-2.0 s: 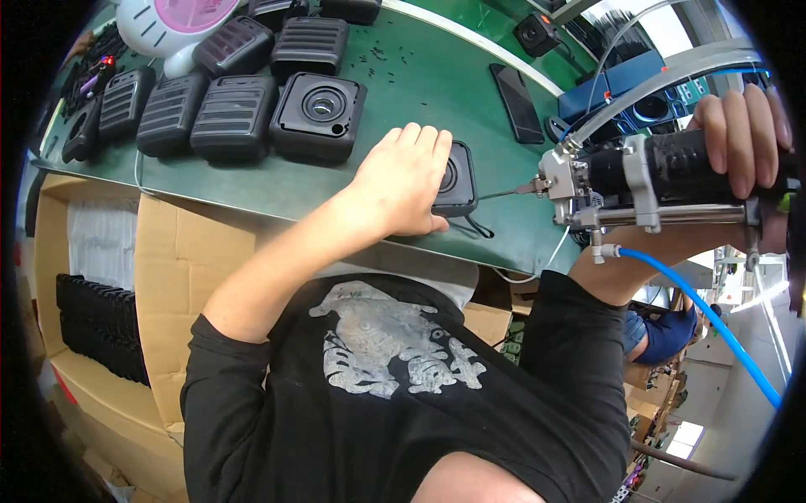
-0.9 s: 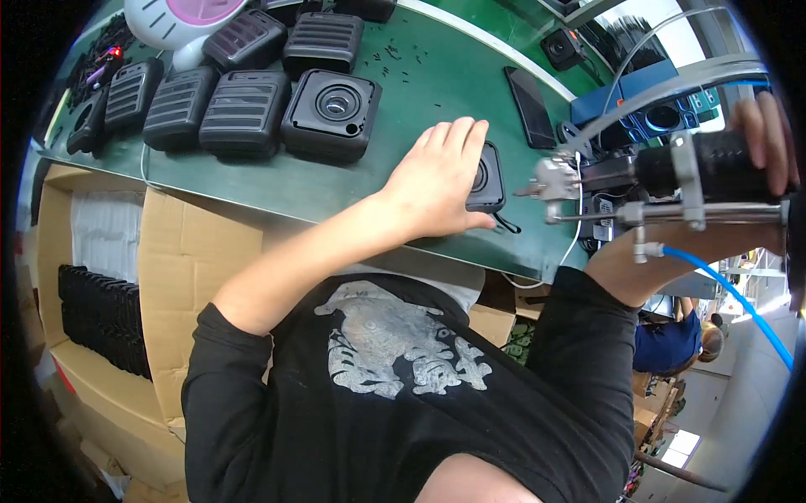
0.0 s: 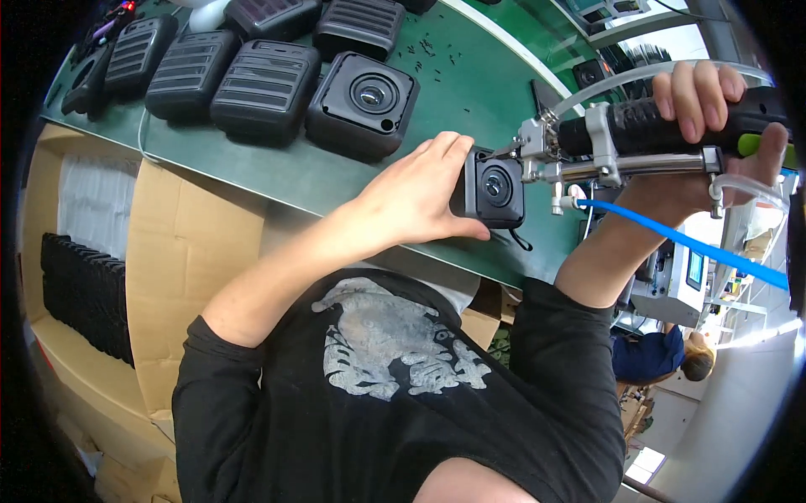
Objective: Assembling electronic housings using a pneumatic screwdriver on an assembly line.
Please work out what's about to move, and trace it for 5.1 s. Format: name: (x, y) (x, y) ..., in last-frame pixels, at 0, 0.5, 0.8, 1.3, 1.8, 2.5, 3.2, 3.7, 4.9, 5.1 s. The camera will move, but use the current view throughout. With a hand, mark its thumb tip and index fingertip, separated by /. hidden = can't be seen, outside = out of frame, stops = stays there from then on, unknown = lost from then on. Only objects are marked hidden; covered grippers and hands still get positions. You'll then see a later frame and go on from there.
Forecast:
pneumatic screwdriver: (630, 131) (695, 223) (671, 221) (697, 189) (706, 101) (714, 28) (709, 95) (673, 124) (650, 133) (675, 139)
black speaker housing with strap: (491, 189) (487, 187) (488, 187) (487, 189) (546, 61) (592, 68) stops
black speaker housing with strap: hidden outside outside outside outside (493, 10) (492, 68) (469, 180) (490, 185) (489, 184)
left hand: (478, 233)/(464, 137) (476, 233)/(479, 142) (476, 232)/(477, 141) (463, 223)/(479, 140) (510, 88)/(539, 34) (481, 22)/outside (499, 37)/(488, 20) (446, 155)/(437, 132) (468, 220)/(476, 148) (463, 217)/(478, 144)

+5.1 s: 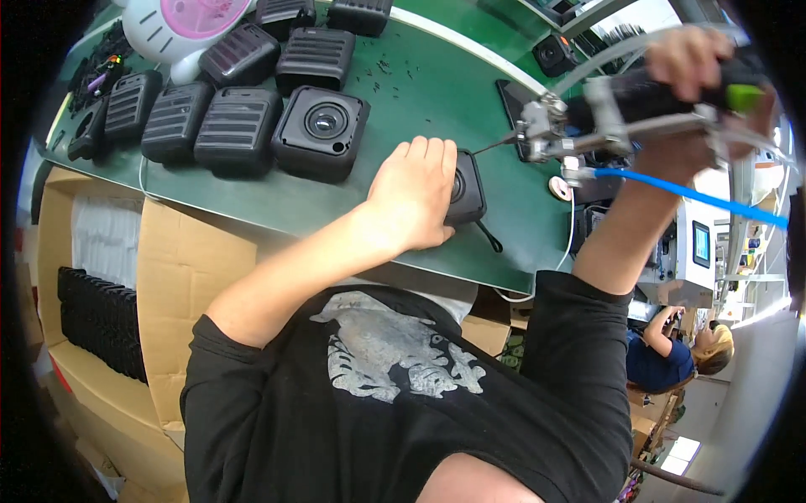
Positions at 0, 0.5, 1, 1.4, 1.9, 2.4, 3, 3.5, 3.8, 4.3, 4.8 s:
pneumatic screwdriver: (630, 103) (655, 186) (648, 196) (655, 202) (613, 188) (594, 147) (562, 94) (666, 171) (641, 189) (638, 184) (626, 153)
right hand: (765, 115)/(716, 60) (768, 250)/(764, 174) unknown

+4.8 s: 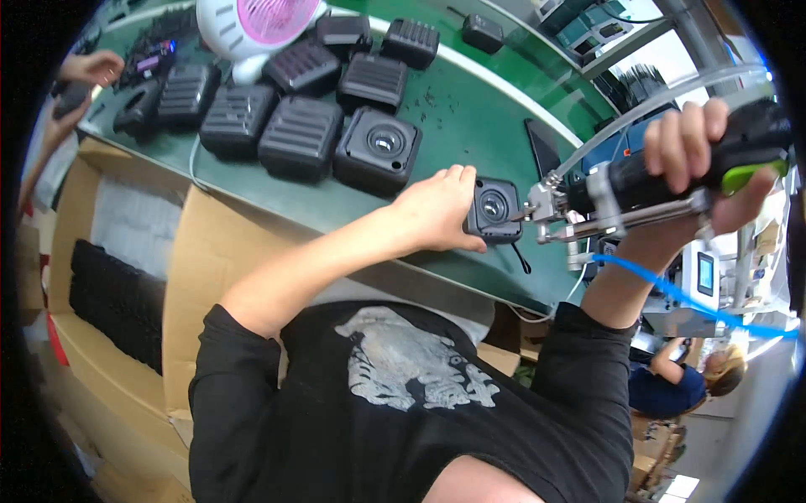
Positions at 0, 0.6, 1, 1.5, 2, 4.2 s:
pneumatic screwdriver: (636, 182) (655, 95) (646, 36) (662, 28) (653, 105) (681, 195)
black speaker housing with strap: (491, 209) (596, 77) (586, 82) (589, 107) stops
black speaker housing with strap: (482, 31) (482, 31) (486, 38) (491, 45) (484, 176) (489, 212)
left hand: (476, 246)/(473, 170) (517, 98)/(535, 55) (520, 81)/(524, 35) (480, 51)/(499, 30) (476, 140)/(463, 125) (471, 244)/(483, 177)
right hand: (775, 200)/(719, 129) (657, 60)/(638, 57) (645, 58)/(625, 49) (653, 63)/(621, 50) (664, 61)/(642, 55) unknown

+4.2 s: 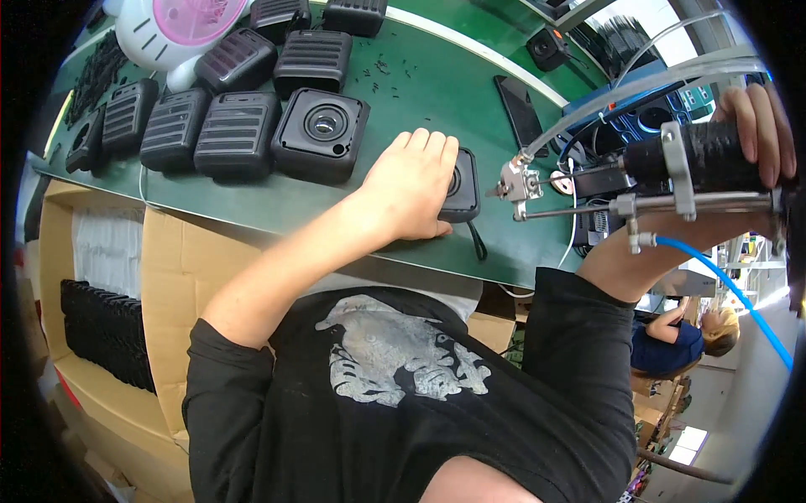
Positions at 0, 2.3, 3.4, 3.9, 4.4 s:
pneumatic screwdriver: (680, 157) (659, 159) (589, 172) (649, 52) outside
black speaker housing with strap: (456, 185) (440, 182) (446, 179) (472, 154) (528, 19)
left hand: (441, 221)/(447, 146) (453, 223)/(424, 135) (453, 222)/(432, 138) (435, 183)/(467, 101) (501, 32)/outside

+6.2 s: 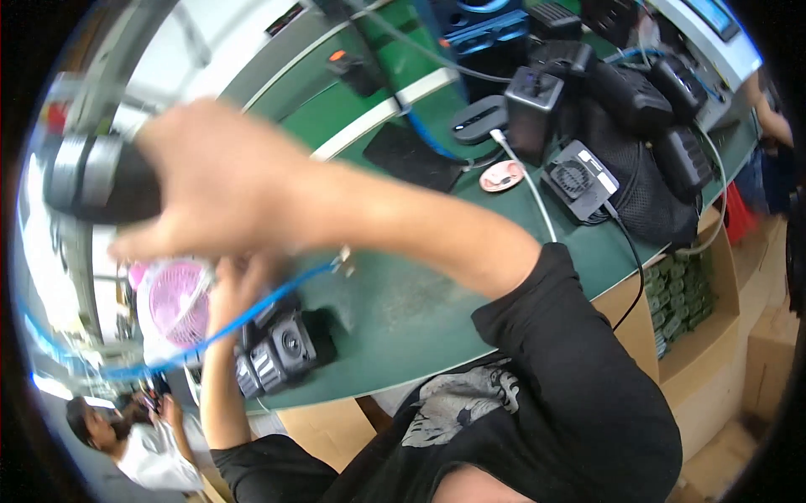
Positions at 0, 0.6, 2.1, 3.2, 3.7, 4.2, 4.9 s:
pneumatic screwdriver: (120, 182) (223, 197) (263, 362) hidden hidden (283, 385) (336, 228)
black speaker housing with strap: hidden (370, 338) (379, 310) (378, 313) (353, 321) stops
left hand: (242, 254)/(230, 235) (366, 307)/(362, 291) (420, 314)/(362, 272) (426, 319)/(358, 279) (410, 330)/(400, 322) (416, 323)/(401, 320) (403, 323)/(369, 289)

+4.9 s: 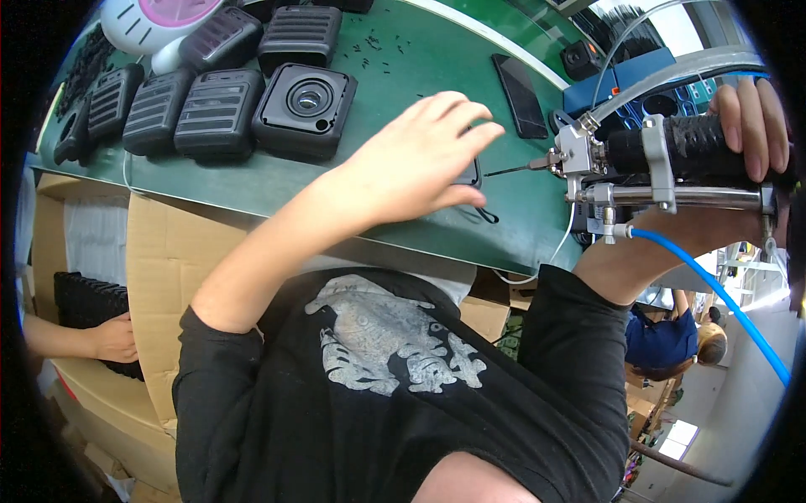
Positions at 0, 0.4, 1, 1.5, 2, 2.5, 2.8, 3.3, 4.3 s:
pneumatic screwdriver: (674, 147) (658, 161) (619, 149) (657, 71) (612, 56) (650, 64) (656, 76) (669, 70) (647, 62)
black speaker housing with strap: (458, 170) (447, 160) (444, 159) (457, 153) stops
left hand: (473, 187)/(489, 137) (432, 196)/(443, 114) (433, 196)/(441, 115) (454, 196)/(426, 104) (454, 200)/(428, 112) (437, 159)/(420, 104) (438, 150)/(442, 128) (440, 138)/(423, 80) (449, 199)/(436, 112)

